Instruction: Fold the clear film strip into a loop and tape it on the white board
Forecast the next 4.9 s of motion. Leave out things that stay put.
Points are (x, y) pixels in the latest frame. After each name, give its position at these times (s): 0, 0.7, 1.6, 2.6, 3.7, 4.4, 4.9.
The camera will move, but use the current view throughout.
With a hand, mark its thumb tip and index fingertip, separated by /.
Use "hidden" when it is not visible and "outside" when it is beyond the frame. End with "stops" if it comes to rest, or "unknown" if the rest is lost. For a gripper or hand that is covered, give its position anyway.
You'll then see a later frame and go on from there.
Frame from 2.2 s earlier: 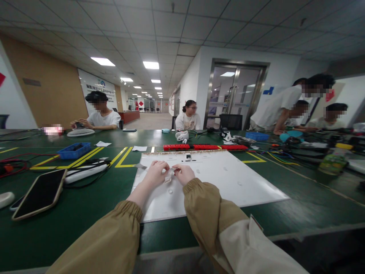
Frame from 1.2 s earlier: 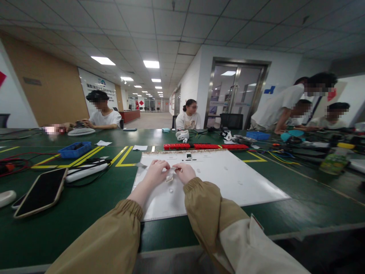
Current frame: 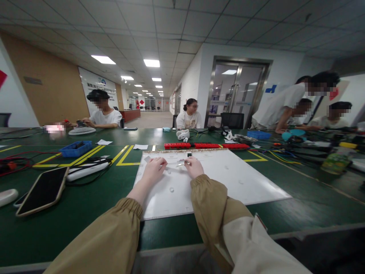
left hand: (165, 163)/(166, 166) (165, 167)/(169, 166) (170, 172)/(175, 169) (171, 174)/(179, 167) (173, 174)/(180, 166) (174, 173)/(179, 167) (172, 172)/(176, 168)
right hand: (185, 162)/(182, 163) (182, 164)/(181, 163) (183, 169)/(179, 170) (180, 168)/(178, 170) stops

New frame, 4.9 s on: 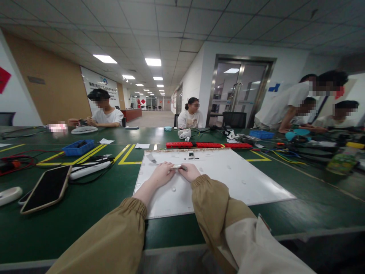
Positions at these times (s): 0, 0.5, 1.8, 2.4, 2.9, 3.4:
silvery translucent film strip: (173, 166) (176, 172) (176, 172) (177, 170) (180, 171) (184, 173)
left hand: (174, 171)/(178, 168) (174, 170)/(177, 171) (173, 169)/(175, 170) (172, 168)/(175, 170) (174, 172)/(177, 173) (178, 176)/(179, 176)
right hand: (180, 170)/(178, 170) (180, 172)/(176, 170) (182, 171)/(176, 170) (183, 172)/(179, 171) (184, 173)/(180, 171) (187, 171)/(184, 163)

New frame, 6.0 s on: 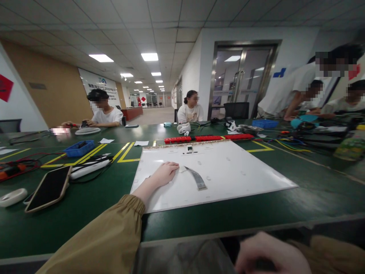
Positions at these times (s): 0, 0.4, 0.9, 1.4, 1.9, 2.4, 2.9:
silvery translucent film strip: (184, 169) (180, 168) (160, 166) (142, 164) (157, 172) (162, 174) (173, 167)
right hand: (238, 257)/(230, 255) (184, 168)/(178, 167) (181, 169)/(174, 169) (179, 169)/(172, 167) (181, 167)/(177, 165) stops

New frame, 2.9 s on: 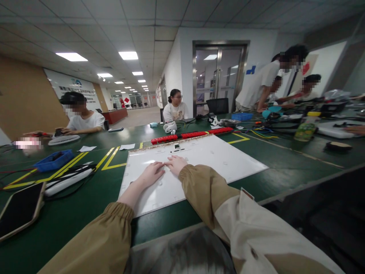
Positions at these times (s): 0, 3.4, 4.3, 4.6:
left hand: (167, 171)/(168, 166) (134, 161)/(132, 163) (141, 172)/(140, 165) (140, 170)/(140, 164)
right hand: (169, 165)/(165, 165) (177, 159)/(180, 162) stops

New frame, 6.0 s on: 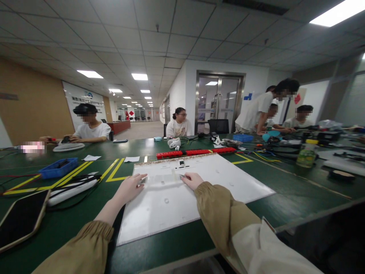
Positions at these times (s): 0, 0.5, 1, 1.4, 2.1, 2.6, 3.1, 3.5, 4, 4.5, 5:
silvery translucent film strip: (163, 180) (163, 181) (163, 171) (167, 167) (166, 170) (164, 170) (166, 169) (167, 170) (167, 172) (162, 174) (161, 177)
left hand: (142, 184)/(147, 176) (141, 186)/(146, 180) (144, 178)/(144, 179) (153, 177)/(152, 183) (151, 177)/(151, 183) (147, 177)/(147, 179) (148, 176)/(148, 174) (148, 174)/(147, 174) (148, 174)/(148, 177) (142, 170)/(143, 178) (141, 170)/(144, 177)
right hand: (183, 179)/(185, 183) (182, 179)/(185, 183) (182, 167)/(178, 176) (181, 174)/(179, 175) (177, 182)/(177, 169) (181, 173)/(180, 171) (187, 166)/(184, 165) (185, 167)/(186, 170) (187, 165)/(187, 169) (181, 168)/(183, 172) (177, 177)/(180, 177)

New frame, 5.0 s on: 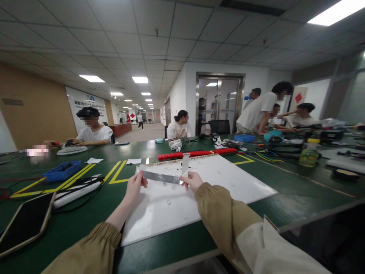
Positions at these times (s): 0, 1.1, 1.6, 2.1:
silvery translucent film strip: (163, 178) (170, 181) (166, 178) (166, 175)
left hand: (143, 172)/(146, 179) (159, 184)/(154, 188) (151, 178)/(149, 182) (154, 179)/(152, 183)

